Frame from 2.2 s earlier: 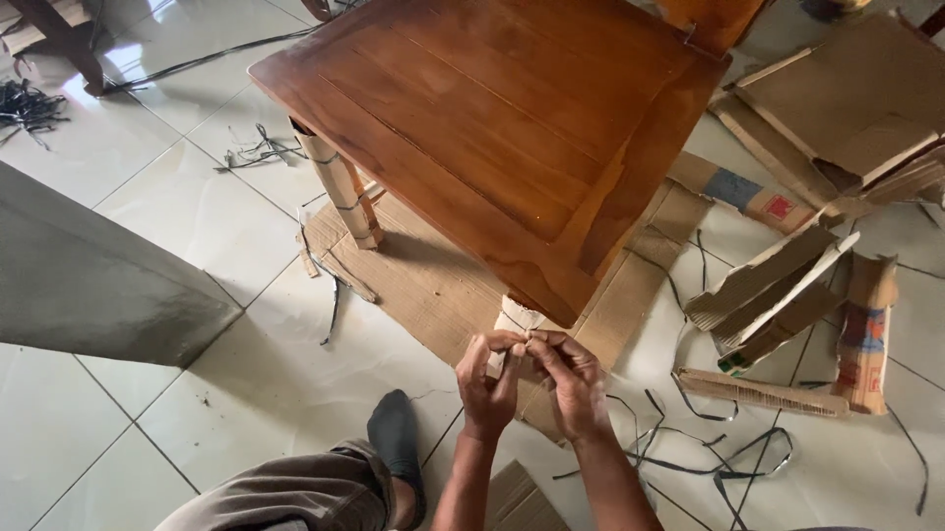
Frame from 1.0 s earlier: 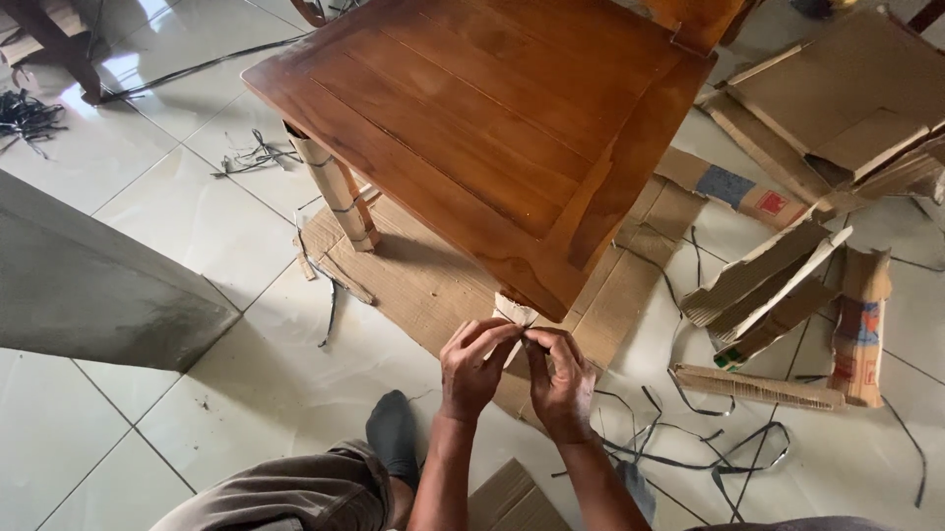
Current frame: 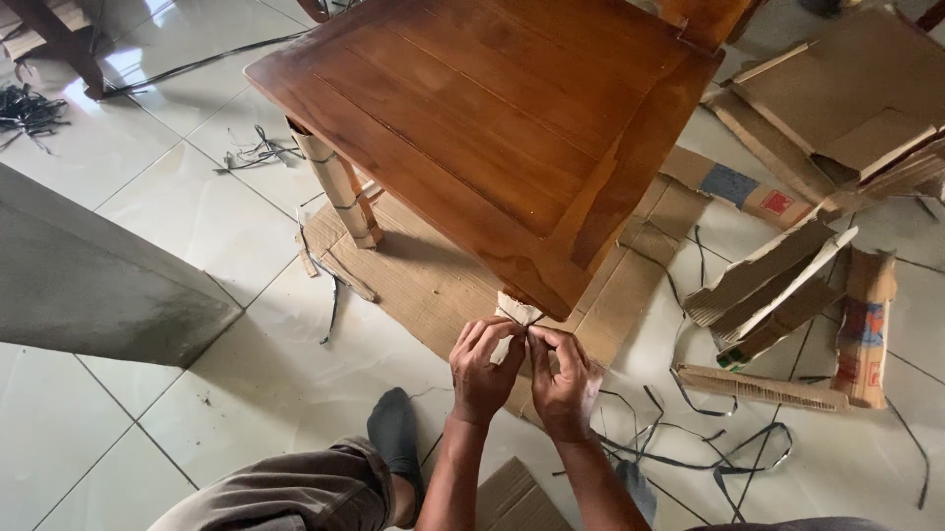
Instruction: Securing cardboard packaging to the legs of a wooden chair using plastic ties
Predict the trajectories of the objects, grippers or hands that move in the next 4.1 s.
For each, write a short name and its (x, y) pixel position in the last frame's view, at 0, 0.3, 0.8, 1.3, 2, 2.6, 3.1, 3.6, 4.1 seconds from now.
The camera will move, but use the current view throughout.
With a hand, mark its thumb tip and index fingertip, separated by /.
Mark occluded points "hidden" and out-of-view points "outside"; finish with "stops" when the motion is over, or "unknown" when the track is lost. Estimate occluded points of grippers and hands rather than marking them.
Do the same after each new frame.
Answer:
left hand: (520, 340)/(519, 330) (520, 338)/(518, 328) (517, 335)/(518, 329) (517, 334)/(519, 331) (513, 328)/(513, 327) (511, 326)/(509, 322) (513, 333)/(509, 328) (517, 343)/(517, 348) (573, 393)/(567, 400)
right hand: (532, 337)/(536, 331) (532, 342)/(534, 329) (527, 341)/(529, 332) (526, 339)/(522, 333) (535, 337)/(531, 333) (526, 357)/(527, 354) (522, 362)/(525, 357) (546, 368)/(544, 364) (651, 426)/(644, 420)

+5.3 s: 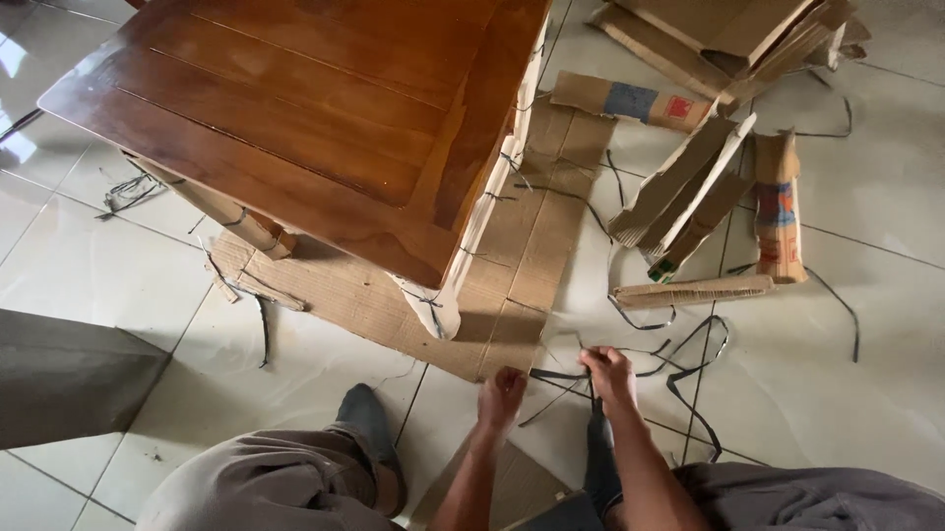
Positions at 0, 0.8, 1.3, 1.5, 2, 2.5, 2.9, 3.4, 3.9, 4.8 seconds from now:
black plastic tie: (580, 350) (536, 364) (525, 368) (518, 363) (457, 405) (436, 358) (425, 392) (431, 377) (505, 302) (424, 319)
left hand: (522, 380)/(521, 380) (543, 360)/(541, 356) (500, 348)/(503, 358) (478, 345)/(480, 352) (421, 345)/(423, 342) (399, 348)/(405, 349) (407, 347)/(409, 348) (406, 343)/(402, 339) (374, 324)/(369, 320) (388, 315)/(392, 317)
right hand: (584, 357)/(586, 353) (543, 361)/(540, 362) (544, 357)/(543, 360) (553, 354)/(549, 353) (494, 451)/(499, 449) (499, 359)/(501, 362) (456, 379)/(457, 399) (469, 377)/(474, 385) (537, 313)/(536, 320) (460, 304)/(465, 311)

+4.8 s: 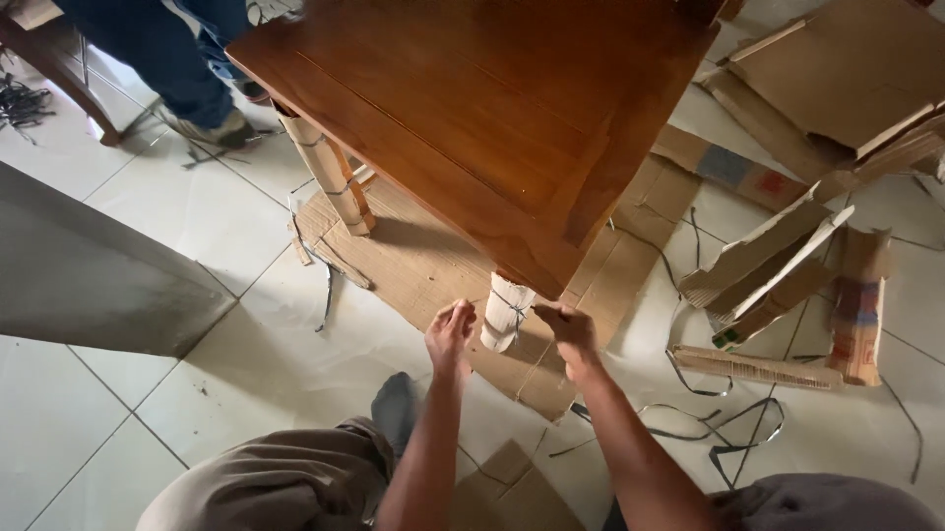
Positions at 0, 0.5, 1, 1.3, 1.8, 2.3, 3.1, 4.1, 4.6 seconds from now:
black plastic tie: (512, 310) (503, 346) (497, 345) (495, 343) (494, 346) (493, 342) (496, 343) stops
left hand: (464, 300)/(464, 303) (472, 335)/(471, 343) (491, 343)/(490, 347) (495, 352)/(493, 351) (497, 358)/(495, 356) (498, 359)/(497, 359) (492, 356)/(491, 356) (473, 333)/(489, 338) (492, 342)/(492, 343)
right hand: (536, 307)/(537, 314) (527, 347)/(524, 356) (500, 353)/(504, 355) (490, 354)/(489, 358) (492, 368)/(494, 363) (484, 345)/(495, 346) (494, 351)/(496, 347) (496, 347)/(498, 346) (505, 346)/(508, 344)

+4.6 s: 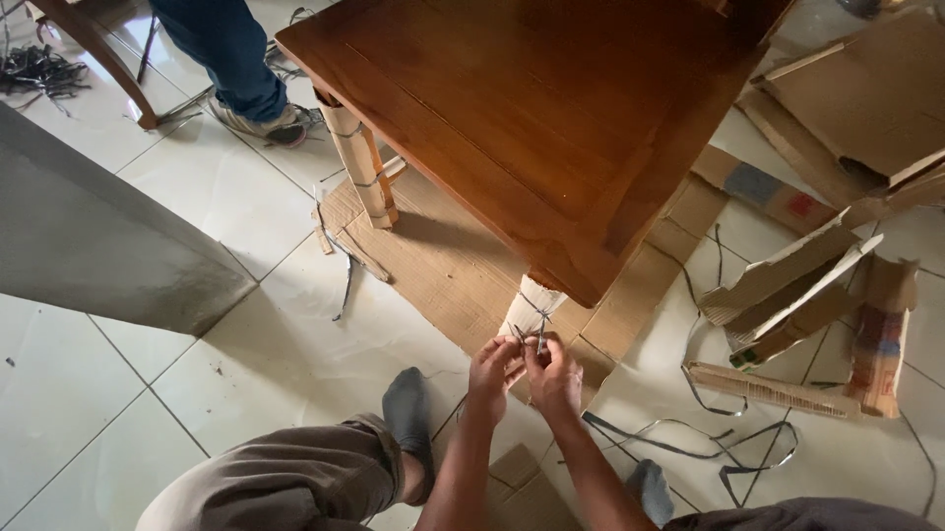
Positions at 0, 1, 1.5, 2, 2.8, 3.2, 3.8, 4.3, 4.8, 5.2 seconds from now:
left hand: (517, 343)/(516, 343) (505, 335)/(503, 341) (504, 324)/(500, 331) (506, 330)/(505, 334) (516, 341)/(513, 347) (527, 350)/(521, 356) (521, 342)/(525, 343) (523, 341)/(520, 349) stops

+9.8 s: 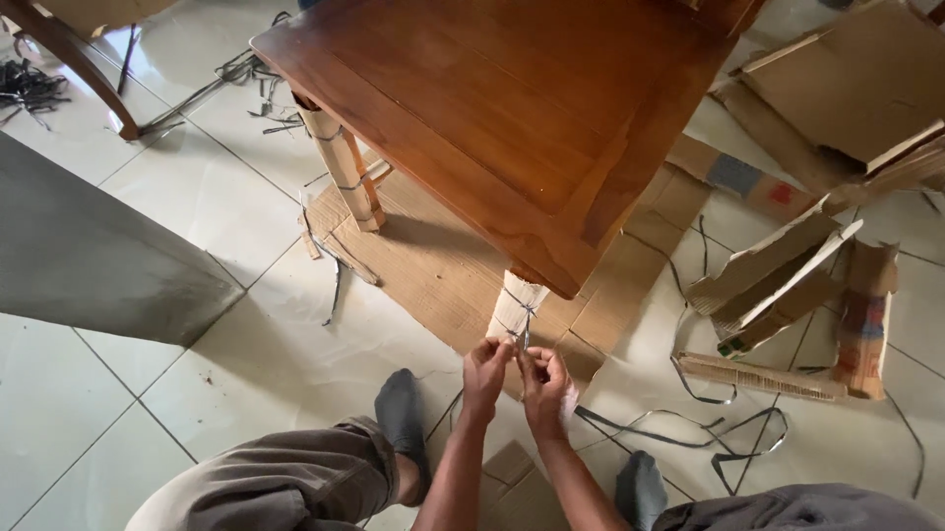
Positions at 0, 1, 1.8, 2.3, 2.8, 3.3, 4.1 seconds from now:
thin grey plastic tie: hidden hidden (338, 257) (338, 257) (338, 257) (344, 267) (475, 346)
left hand: (508, 345)/(512, 345) (508, 344)/(512, 348) (481, 359)/(479, 353) (433, 337)/(419, 322) (387, 308)/(374, 281) (380, 298)/(375, 283) (470, 352)/(474, 347)
right hand: (520, 357)/(527, 356) (509, 369)/(512, 368) (497, 395)/(498, 391) (474, 425)/(480, 398) (467, 446)/(475, 405) (460, 448)/(472, 412) (511, 363)/(500, 364)

